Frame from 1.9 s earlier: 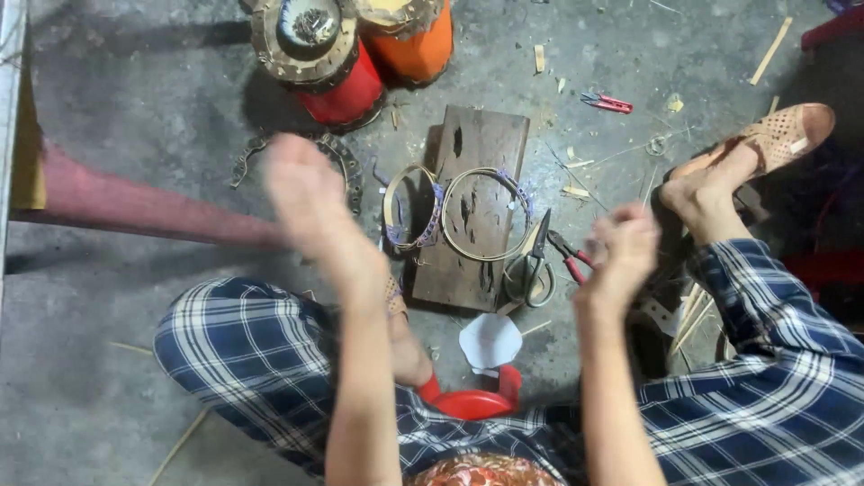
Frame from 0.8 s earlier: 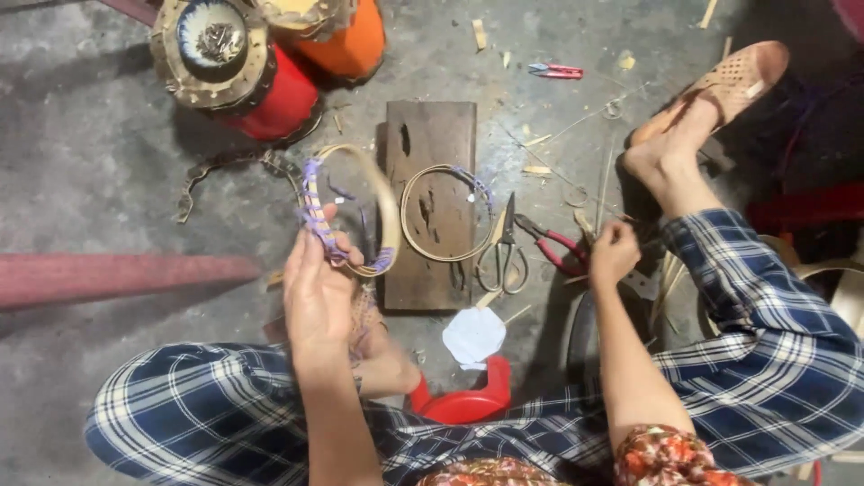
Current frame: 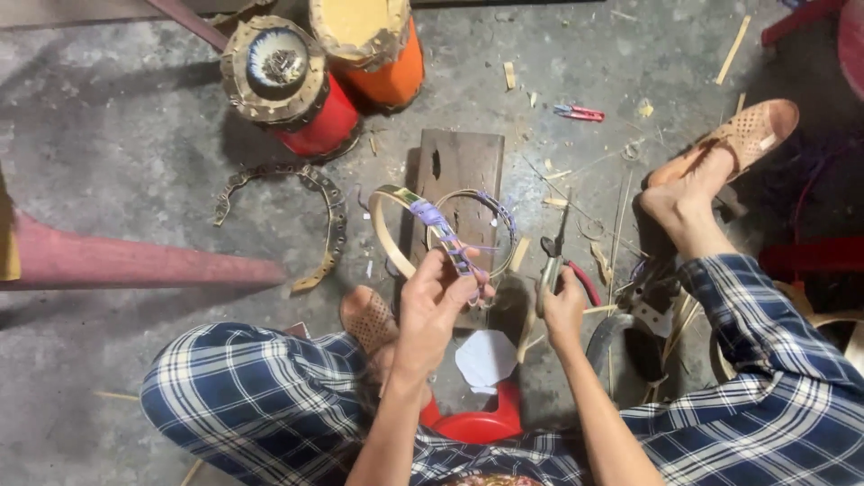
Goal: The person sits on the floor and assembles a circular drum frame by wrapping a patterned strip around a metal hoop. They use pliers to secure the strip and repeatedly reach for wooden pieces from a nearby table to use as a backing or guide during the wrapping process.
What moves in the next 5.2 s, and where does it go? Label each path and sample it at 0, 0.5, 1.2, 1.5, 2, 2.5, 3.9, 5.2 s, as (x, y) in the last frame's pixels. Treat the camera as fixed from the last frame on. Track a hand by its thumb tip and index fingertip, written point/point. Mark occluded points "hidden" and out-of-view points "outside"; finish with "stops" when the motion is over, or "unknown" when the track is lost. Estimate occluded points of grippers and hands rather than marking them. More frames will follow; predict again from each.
wide bamboo hoop with purple binding: (423, 243) (404, 269) (414, 264) (403, 239) (418, 240) (355, 227) (479, 231) (469, 238)
large black scissors: (553, 259) (524, 365) (518, 356) (574, 296) (538, 327) (537, 360) stops
red-handled pliers: (578, 275) (578, 275) (578, 275) (578, 275) (578, 275) (559, 265) (571, 319) (571, 319)
left hand: (473, 277)/(474, 252) (462, 284)/(452, 252) (482, 291)/(473, 260) (482, 275)/(478, 257) (466, 270)/(468, 257) (421, 253)/(420, 236) (471, 253)/(467, 239) (431, 250)/(428, 239)
right hand: (535, 283)/(546, 280) (524, 404)/(542, 348) (501, 373)/(532, 370) (559, 300)/(567, 316) (542, 346)/(558, 332) (563, 295)/(572, 293) (514, 233)/(516, 217) (503, 229)/(514, 240)

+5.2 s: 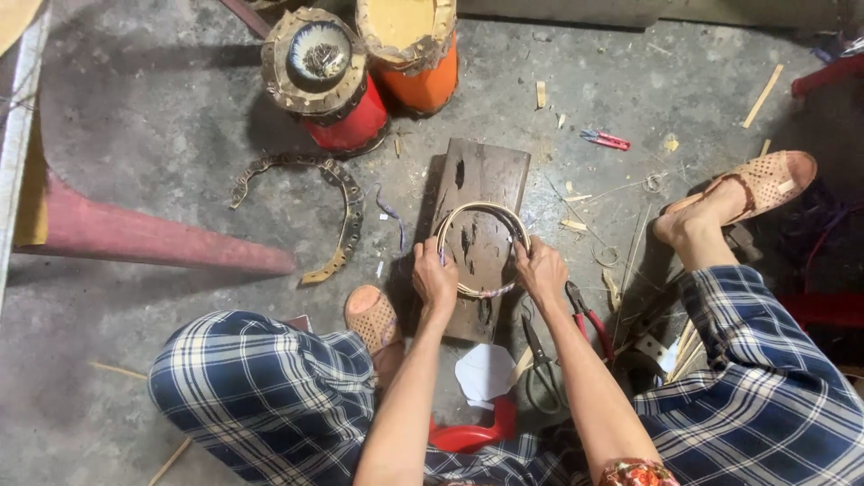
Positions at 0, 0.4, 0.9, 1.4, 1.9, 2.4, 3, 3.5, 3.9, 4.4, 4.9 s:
wide bamboo hoop with purple binding: (482, 250) (507, 225) (508, 244) (491, 242) (484, 257) (501, 262) (522, 269) (511, 280) (504, 269) (512, 266) (504, 266)
thin bamboo hoop with purple binding: (482, 252) (509, 245) (512, 270) (492, 249) (484, 260) stops
left hand: (443, 257)/(440, 246) (450, 237)/(463, 222) (425, 240)/(455, 256) (441, 228)/(437, 216) (449, 239)/(448, 226) (439, 240)/(480, 241) (508, 314)/(521, 326) (464, 271)/(499, 282) (424, 239)/(470, 252) (429, 236)/(452, 261) (427, 231)/(436, 260)
right hand: (516, 244)/(526, 256) (553, 215)/(554, 210) (560, 222)/(554, 197) (534, 223)/(532, 212) (524, 238)/(520, 227) (552, 221)/(532, 201) (547, 229)/(527, 216) (547, 230)/(525, 210) (561, 222)/(544, 203) (594, 215)/(548, 214) (574, 221)/(570, 249)

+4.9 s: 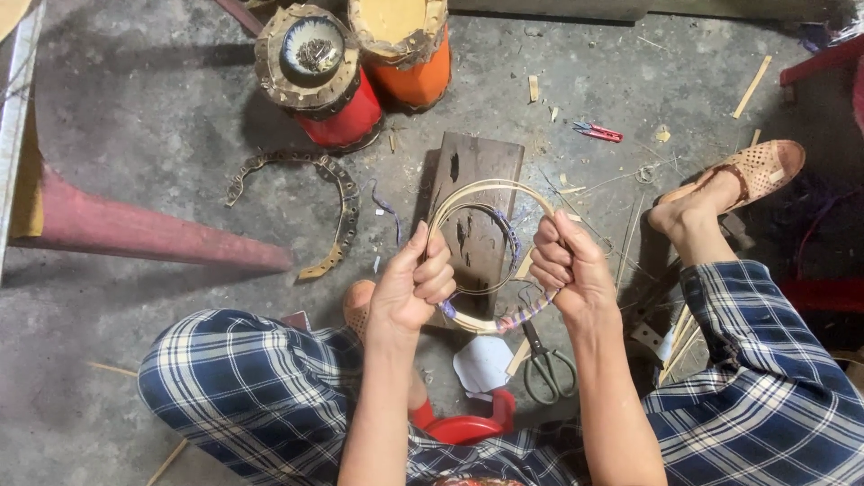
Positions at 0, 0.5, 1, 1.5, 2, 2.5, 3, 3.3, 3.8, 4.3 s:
wide bamboo hoop with purple binding: (494, 255) (476, 248) (477, 255) (478, 252) (482, 233) (482, 233) (495, 241) (486, 238) (498, 241) (498, 241)
thin bamboo hoop with purple binding: (473, 248) (473, 248) (476, 253) (479, 253) (485, 239) (485, 239) (496, 245) (488, 241) (504, 239) (504, 239)
dark wooden block: (471, 232) (471, 232) (471, 232) (471, 232) (471, 232) (479, 238) (488, 250) (481, 249) (494, 245) (502, 249)
left hand: (417, 222)/(427, 251) (435, 230)/(436, 219) (441, 239)/(433, 230) (443, 251)/(432, 241) (410, 243)/(404, 238) (428, 266)/(427, 272) (447, 273)/(447, 261) (452, 260)/(444, 252) (430, 246)/(429, 234) (24, 245)/outside
right hand: (562, 210)/(559, 238) (514, 224)/(517, 220) (511, 230)/(519, 223) (529, 241)/(525, 241) (550, 239)/(532, 236) (532, 250)/(524, 264) (541, 241)/(544, 234) (527, 246)/(532, 239) (556, 246)/(547, 245) (576, 245)/(573, 239)

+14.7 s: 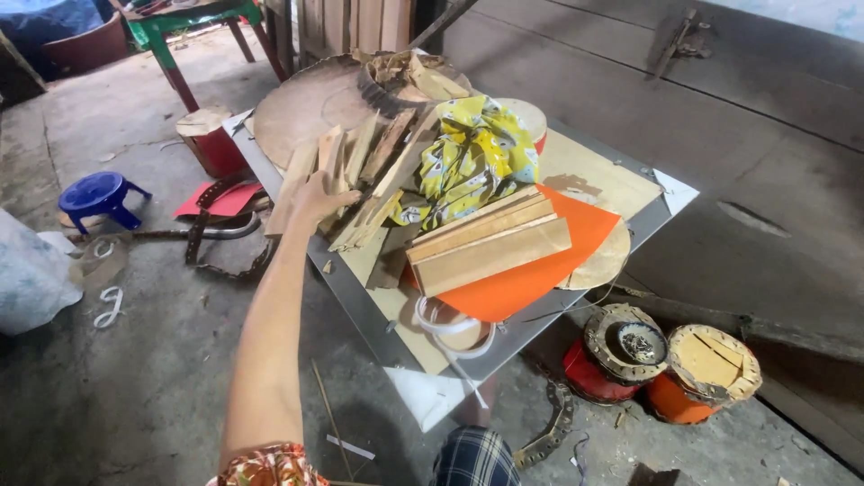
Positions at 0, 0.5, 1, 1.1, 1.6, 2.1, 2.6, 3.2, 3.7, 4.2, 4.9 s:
bunch of pale wooden slats: (313, 173) (315, 128) (586, 356) (681, 449) outside outside outside outside outside outside outside
left hand: (356, 198)/(323, 175) (296, 159)/(297, 153) (519, 474)/(547, 413) outside/(622, 476) outside outside outside outside outside outside outside

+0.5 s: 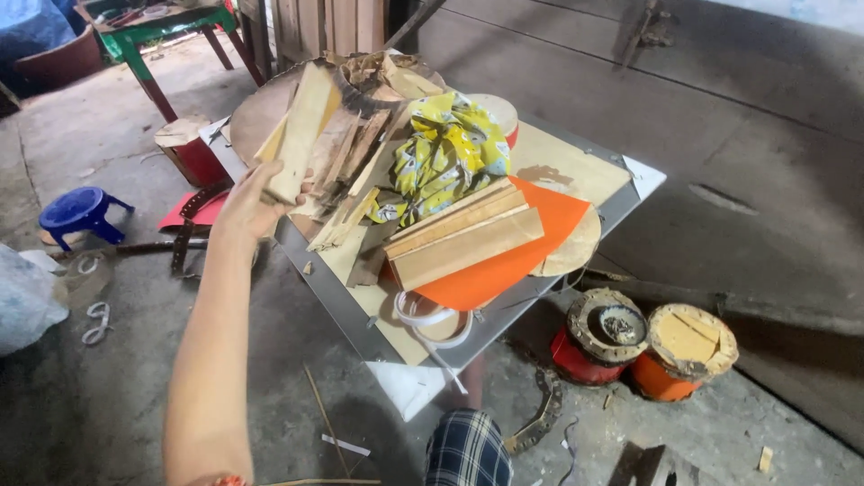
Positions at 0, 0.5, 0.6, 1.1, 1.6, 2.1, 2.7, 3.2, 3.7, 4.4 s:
bunch of pale wooden slats: (300, 132) (569, 344) (664, 431) outside outside outside outside outside outside outside
left hand: (282, 164)/(284, 158) (506, 461)/(534, 401) outside/(608, 460) outside outside outside outside outside outside outside

